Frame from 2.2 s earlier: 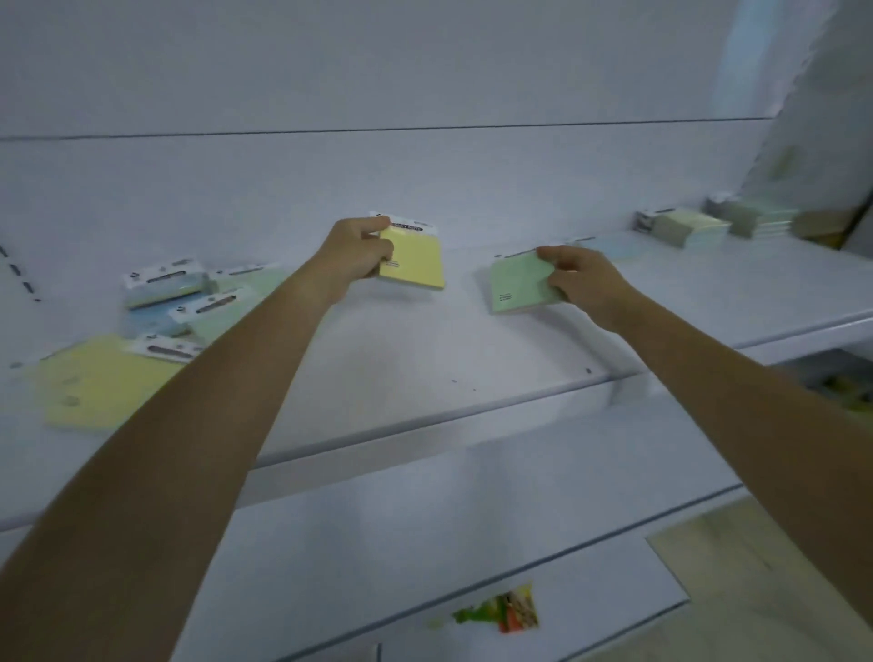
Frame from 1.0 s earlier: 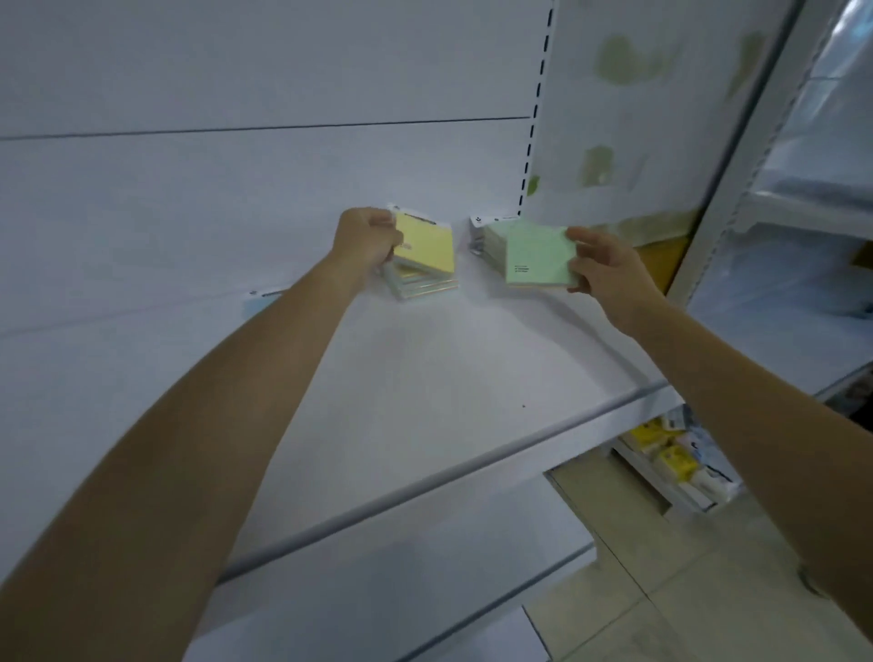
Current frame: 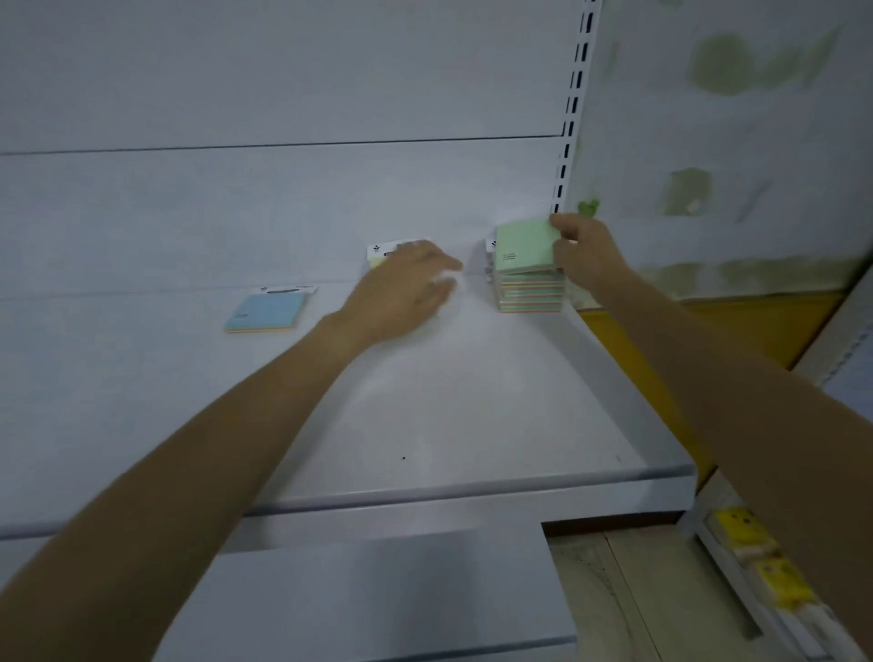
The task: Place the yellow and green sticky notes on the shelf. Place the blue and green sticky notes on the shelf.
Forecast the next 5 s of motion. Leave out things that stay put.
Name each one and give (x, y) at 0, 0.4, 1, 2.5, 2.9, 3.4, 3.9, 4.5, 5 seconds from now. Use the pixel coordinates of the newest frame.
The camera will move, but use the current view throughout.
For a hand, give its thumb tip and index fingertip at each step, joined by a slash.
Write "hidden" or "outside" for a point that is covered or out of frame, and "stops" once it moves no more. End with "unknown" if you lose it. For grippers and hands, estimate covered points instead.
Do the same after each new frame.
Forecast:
green sticky note pack: (527, 244) (519, 255) (507, 258) hidden hidden hidden hidden (524, 263) (524, 263)
blue sticky note pack: outside outside outside outside outside outside outside outside (206, 297)
green sticky note pack: outside outside outside outside outside outside outside (39, 342) (255, 347)
left hand: (455, 279)/(456, 268) (473, 360)/(482, 333) (454, 356)/(459, 326) outside outside outside outside outside (174, 293)/(182, 268)
right hand: (562, 241)/(557, 216) (534, 256)/(529, 253) (510, 256)/(510, 241) outside outside outside outside (88, 341)/(110, 307) (305, 353)/(307, 315)

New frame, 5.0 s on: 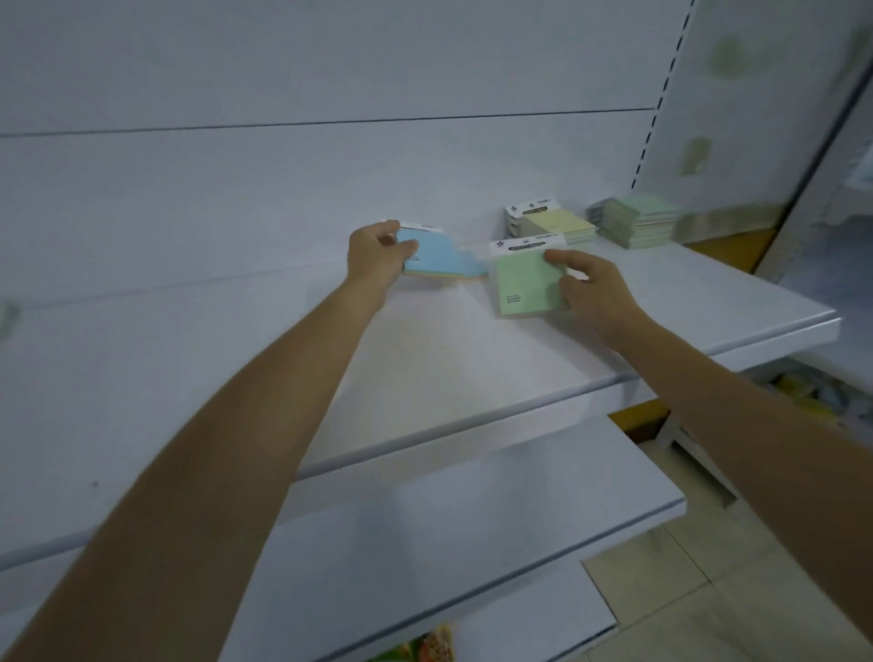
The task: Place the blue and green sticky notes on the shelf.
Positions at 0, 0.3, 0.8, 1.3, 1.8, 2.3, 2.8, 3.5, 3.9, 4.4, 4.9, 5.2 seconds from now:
blue sticky note pack: (431, 252) (451, 245) (449, 255) stops
green sticky note pack: (529, 278) (536, 251) (534, 223) (652, 190) (645, 192) (641, 198) (648, 200) stops
left hand: (415, 249)/(396, 230) (443, 239)/(423, 225) (439, 247)/(428, 241) (653, 265)/(638, 254) (656, 283)/(642, 266) (657, 283)/(644, 265) (569, 288)/(552, 268) outside outside outside outside outside
right hand: (567, 278)/(546, 252) (570, 252)/(548, 226) (569, 225)/(543, 201) (684, 188)/(665, 170) (681, 184)/(659, 177) (651, 193)/(640, 204) (554, 216)/(531, 211) (79, 357)/(63, 318) outside outside outside outside

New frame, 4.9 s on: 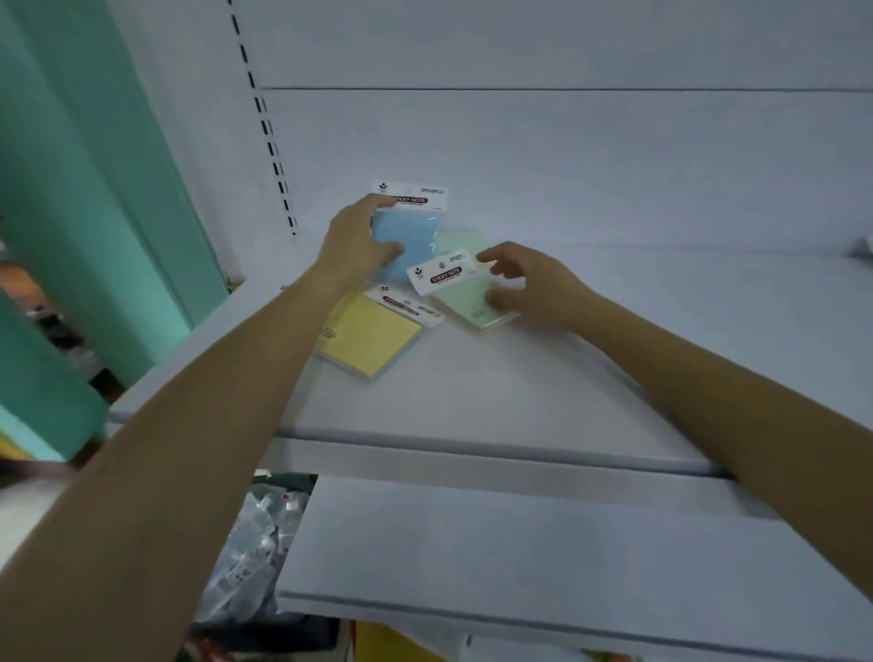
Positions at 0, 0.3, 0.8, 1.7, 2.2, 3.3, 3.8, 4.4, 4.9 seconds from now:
blue sticky note pack: (406, 238) (406, 235) (421, 228) outside outside outside stops
green sticky note pack: (472, 292) (470, 291) (542, 282) outside outside outside outside outside outside
left hand: (401, 246)/(389, 200) (389, 242)/(388, 202) (395, 234)/(401, 192) (862, 250)/(853, 221) outside outside outside outside outside
right hand: (482, 294)/(477, 259) (476, 305)/(480, 253) (580, 277)/(549, 258) outside outside outside outside outside outside

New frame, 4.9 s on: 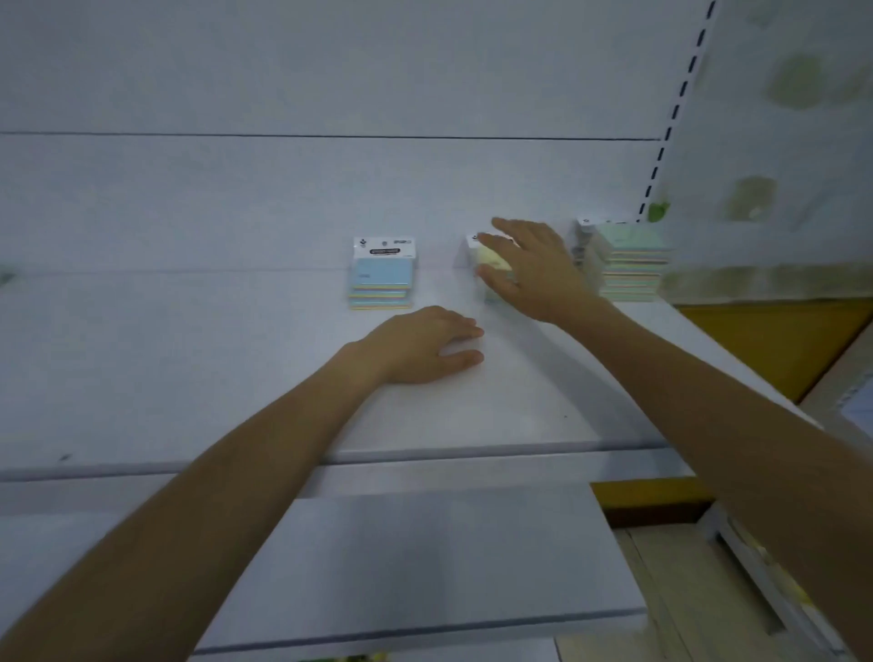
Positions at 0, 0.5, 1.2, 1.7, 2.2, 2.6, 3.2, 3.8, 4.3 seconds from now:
blue sticky note pack: outside outside outside outside outside outside (43, 259) (320, 253) (388, 253)
green sticky note pack: outside outside outside outside outside outside (116, 285) (386, 318) (446, 275)
left hand: (481, 352)/(486, 323) (65, 349)/(96, 324) outside outside outside outside outside/(29, 224) (296, 262)/(299, 229) (369, 264)/(365, 241)
right hand: (481, 273)/(488, 259) (133, 307)/(142, 273) outside outside outside outside (128, 294)/(136, 256) (409, 330)/(408, 285) (472, 283)/(464, 248)

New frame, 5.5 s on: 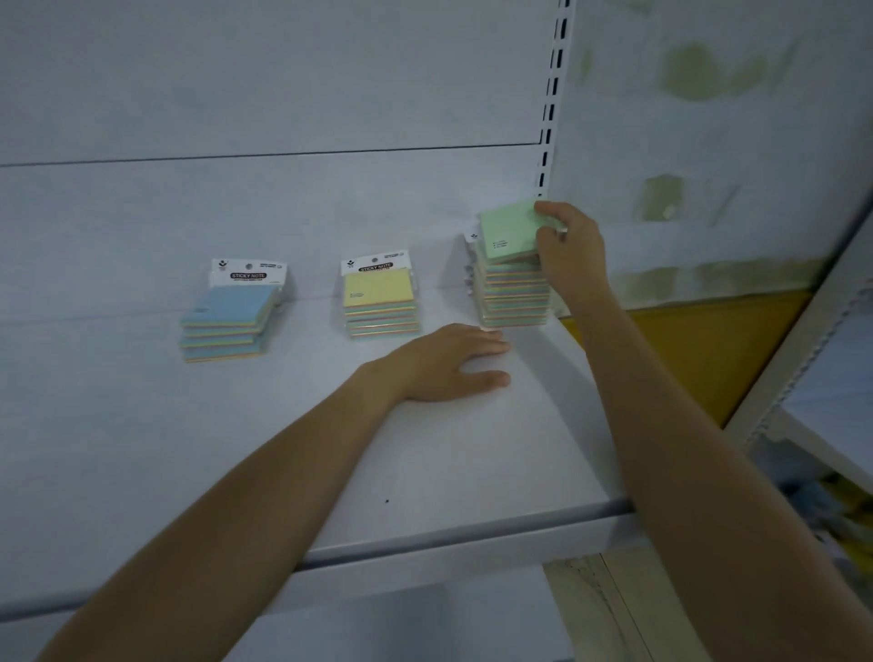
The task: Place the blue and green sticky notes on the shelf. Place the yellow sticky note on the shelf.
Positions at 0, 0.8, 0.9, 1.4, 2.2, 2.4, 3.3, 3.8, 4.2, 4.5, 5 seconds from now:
green sticky note pack: (517, 231) (498, 246) (509, 245) stops
yellow sticky note pack: outside outside outside outside outside outside outside outside outside outside (157, 397)
yellow sticky note pack: outside outside outside outside outside outside outside outside outside outside (3, 359)
left hand: (504, 376)/(507, 339) (494, 374)/(498, 340) (486, 367)/(490, 332) (243, 364)/(263, 322) outside outside outside outside outside outside outside/(10, 313)
right hand: (551, 228)/(541, 201) (500, 265)/(497, 247) (492, 263)/(491, 244) (274, 283)/(279, 268) outside outside outside outside outside outside (167, 429)/(199, 368)

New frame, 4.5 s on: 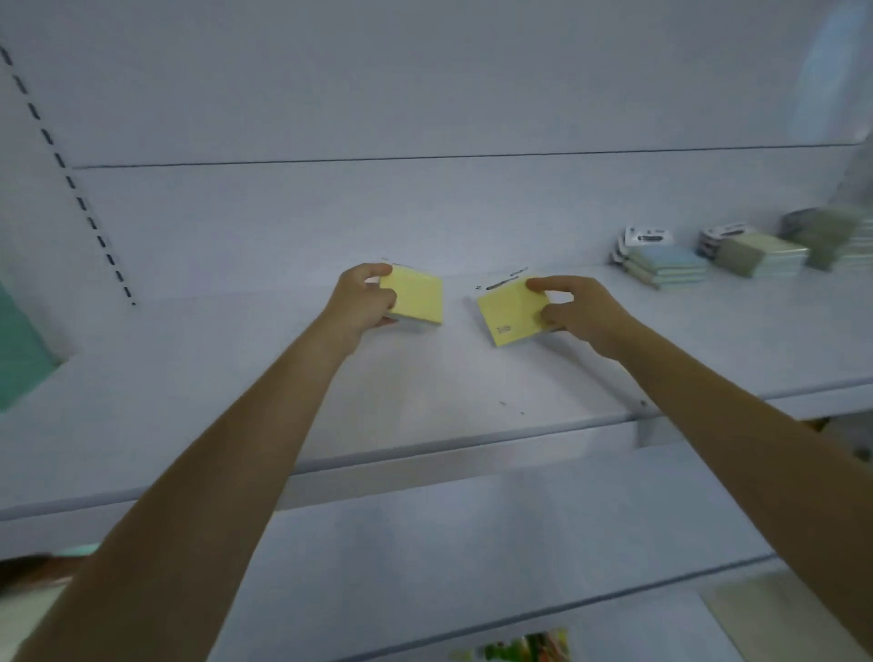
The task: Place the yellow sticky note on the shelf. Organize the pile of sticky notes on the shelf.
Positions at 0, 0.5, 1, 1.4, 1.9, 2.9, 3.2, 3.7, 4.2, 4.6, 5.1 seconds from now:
yellow sticky note pack: (514, 310) (783, 290) (836, 244) (819, 202) (783, 204) (770, 231) stops
yellow sticky note pack: (412, 293) (689, 269) (747, 219) (787, 216) (804, 229) hidden hidden hidden hidden hidden hidden
left hand: (390, 299)/(394, 269) (647, 277)/(638, 246) (711, 228)/(699, 202) (761, 221)/(723, 206) (774, 245)/(731, 227) (763, 247)/(744, 232) (777, 237)/(757, 216) (683, 216)/(667, 194) (651, 259)/(637, 258) (674, 285)/(644, 250) (674, 283)/(646, 250)
right hand: (541, 315)/(525, 284) (810, 304)/(793, 274) (868, 256)/(853, 231) (838, 215)/(823, 194) (793, 217)/(776, 199) (777, 247)/(763, 234) (785, 242)/(778, 212) (735, 243)/(716, 221) (685, 272)/(671, 260) (690, 278)/(676, 252) (692, 279)/(680, 252)

